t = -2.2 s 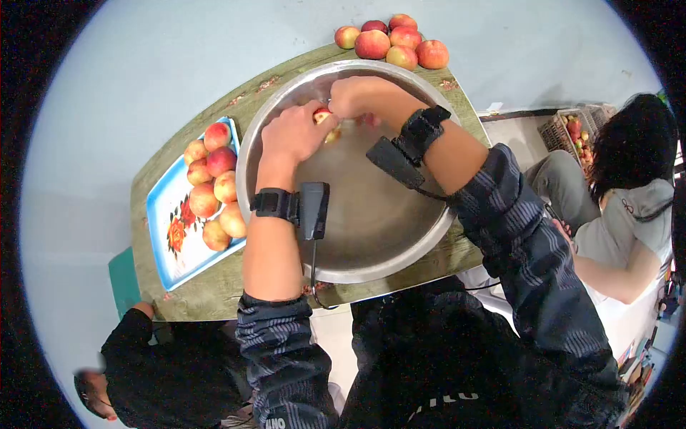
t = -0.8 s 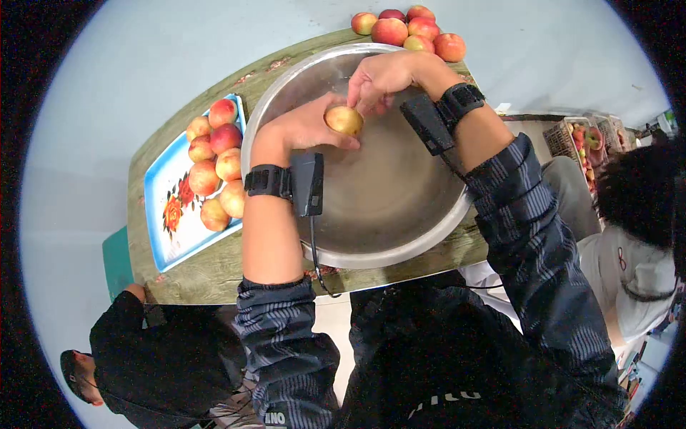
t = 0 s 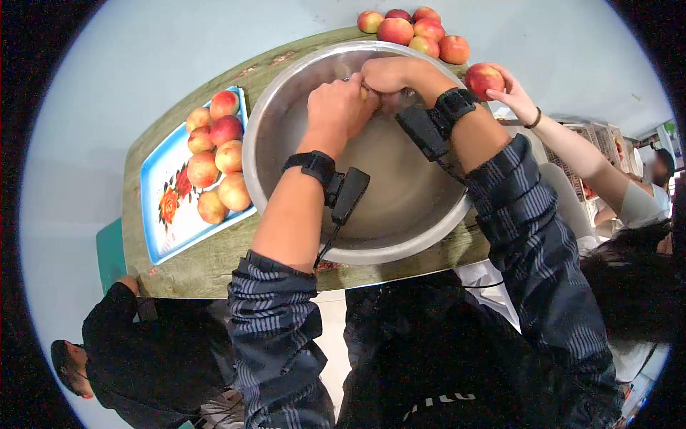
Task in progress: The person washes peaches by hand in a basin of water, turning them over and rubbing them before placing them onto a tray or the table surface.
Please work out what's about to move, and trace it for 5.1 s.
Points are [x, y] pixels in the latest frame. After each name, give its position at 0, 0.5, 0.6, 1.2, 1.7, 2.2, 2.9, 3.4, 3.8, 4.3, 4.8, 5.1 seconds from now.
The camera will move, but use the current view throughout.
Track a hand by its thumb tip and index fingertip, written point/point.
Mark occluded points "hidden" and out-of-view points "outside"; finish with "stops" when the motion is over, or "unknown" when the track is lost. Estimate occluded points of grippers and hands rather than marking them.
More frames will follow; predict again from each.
yellow and red peach: [362, 97] [370, 95] [363, 94] hidden hidden [345, 105] [338, 110] [336, 113] [334, 115] [335, 114] [338, 124] [345, 99]
left hand: [372, 93]/[356, 85] [392, 97]/[367, 85] [384, 94]/[363, 83] [372, 95]/[358, 82] [364, 92]/[344, 86] [333, 69]/[341, 81] [329, 64]/[335, 90] [334, 67]/[324, 80] [337, 73]/[322, 88] [335, 72]/[321, 85] [355, 124]/[347, 117] [352, 111]/[344, 85]
right hand: [368, 87]/[374, 95] [365, 84]/[370, 89] [360, 80]/[365, 88] [369, 87]/[363, 92] [357, 86]/[363, 95] [341, 67]/[361, 81] [347, 93]/[350, 97] [349, 96]/[352, 99] [346, 100]/[355, 106] [344, 98]/[356, 105] [367, 102]/[380, 107] [364, 101]/[370, 104]

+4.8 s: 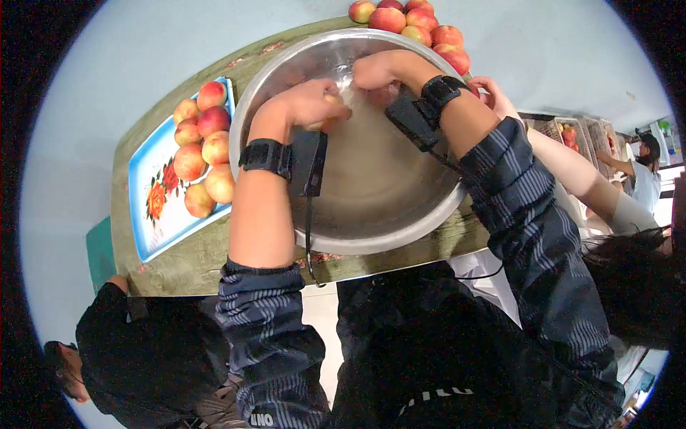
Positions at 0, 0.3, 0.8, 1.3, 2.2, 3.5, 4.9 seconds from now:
yellow and red peach: [328, 112] [335, 87] [336, 87] [342, 91] [341, 91] hidden [337, 88]
left hand: [346, 111]/[336, 105] [342, 99]/[334, 72] [344, 93]/[338, 82] [356, 83]/[352, 88] [343, 68]/[328, 75] [361, 87]/[352, 84] [349, 93]/[329, 83]
right hand: [358, 90]/[371, 95] [355, 89]/[360, 92] [363, 85]/[359, 91] [352, 76]/[360, 90] [350, 72]/[350, 83] [363, 89]/[369, 93] [354, 81]/[359, 87]

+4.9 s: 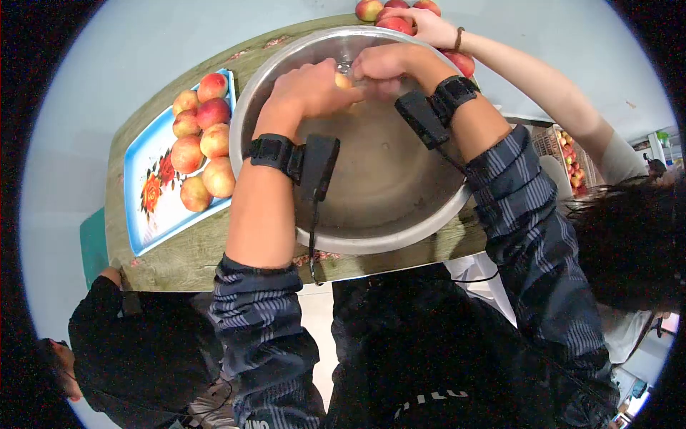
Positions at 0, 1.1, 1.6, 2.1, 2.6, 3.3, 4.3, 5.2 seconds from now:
left hand: [355, 89]/[334, 79] [363, 87]/[342, 70] [367, 86]/[348, 67] [363, 75]/[339, 67] [333, 49]/[326, 56] [322, 42]/[320, 53] [319, 40]/[319, 50] [314, 42]/[315, 56]
right hand: [359, 79]/[363, 85] [363, 79]/[368, 83] [370, 79]/[363, 84] [354, 72]/[353, 83] [323, 34]/[319, 63] [334, 38]/[338, 52] [327, 41]/[332, 46] [321, 37]/[337, 42]

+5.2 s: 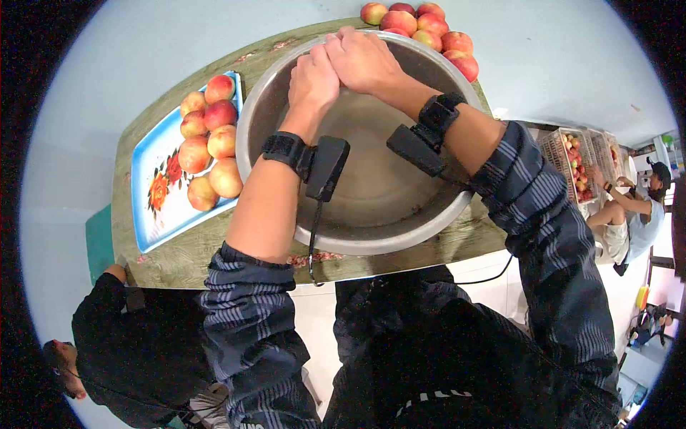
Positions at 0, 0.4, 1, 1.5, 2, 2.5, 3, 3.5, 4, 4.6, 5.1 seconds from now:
yellow and red peach: hidden [331, 72] [342, 68] [348, 80] [347, 88] [342, 72] [339, 61] [337, 55] [334, 51] [342, 48] [330, 50]
left hand: [320, 45]/[321, 60] [312, 42]/[331, 58] [325, 39]/[318, 59] [350, 64]/[331, 60] [344, 71]/[330, 72] [340, 56]/[325, 59] [344, 44]/[323, 43] [326, 41]/[326, 53] [315, 30]/[316, 43] [338, 34]/[324, 35] [304, 36]/[324, 50]
right hand: [326, 42]/[342, 46] [318, 44]/[337, 44] [328, 28]/[334, 59] [335, 42]/[333, 81] [331, 58]/[337, 71] [333, 49]/[337, 76] [335, 35]/[327, 61] [338, 39]/[350, 51] [322, 27]/[333, 24] [342, 22]/[330, 43] [319, 38]/[331, 35]

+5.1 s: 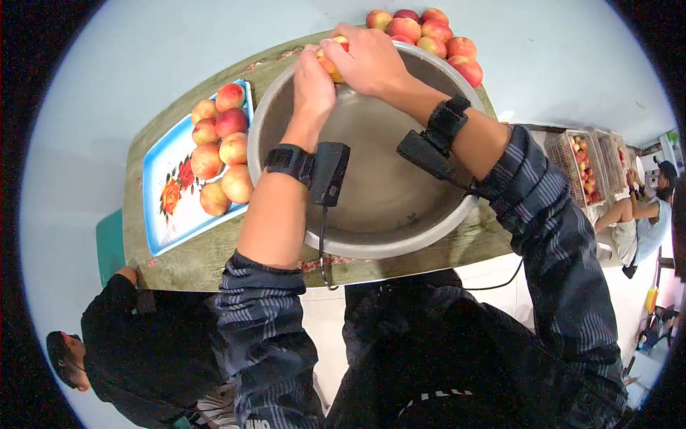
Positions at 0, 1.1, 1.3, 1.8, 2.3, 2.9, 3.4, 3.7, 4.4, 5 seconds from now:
yellow and red peach: [336, 59] [332, 59] [335, 57] [334, 53] [330, 57] [329, 61] [335, 56] [346, 57] [305, 57] [322, 68]
left hand: [310, 46]/[330, 59] [311, 36]/[329, 50] [320, 34]/[326, 48] [339, 40]/[322, 42] [314, 46]/[318, 55] [329, 38]/[317, 47] [310, 39]/[332, 56] [349, 42]/[325, 54] [279, 30]/[314, 39] [301, 35]/[327, 54]
right hand: [325, 48]/[336, 44] [317, 46]/[337, 47] [316, 42]/[341, 42] [336, 42]/[339, 42] [315, 50]/[342, 53] [331, 38]/[328, 31] [319, 45]/[333, 37] [342, 35]/[332, 60] [340, 34]/[325, 57] [358, 110]/[348, 111]

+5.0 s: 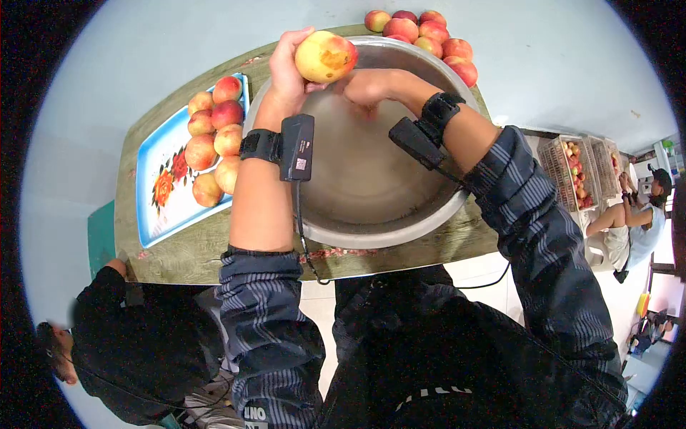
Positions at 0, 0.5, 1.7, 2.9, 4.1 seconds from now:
yellow and red peach: [325, 57] [219, 40] [182, 127] [184, 122] [184, 122]
left hand: [305, 27]/[328, 47] [207, 31]/[197, 45] [188, 136]/[174, 122] [341, 37]/[332, 49] [363, 92]/[352, 96]
right hand: [355, 104]/[345, 106] [335, 109]/[342, 112] [327, 113]/[332, 112] [358, 45]/[359, 40] [463, 86]/[459, 73]

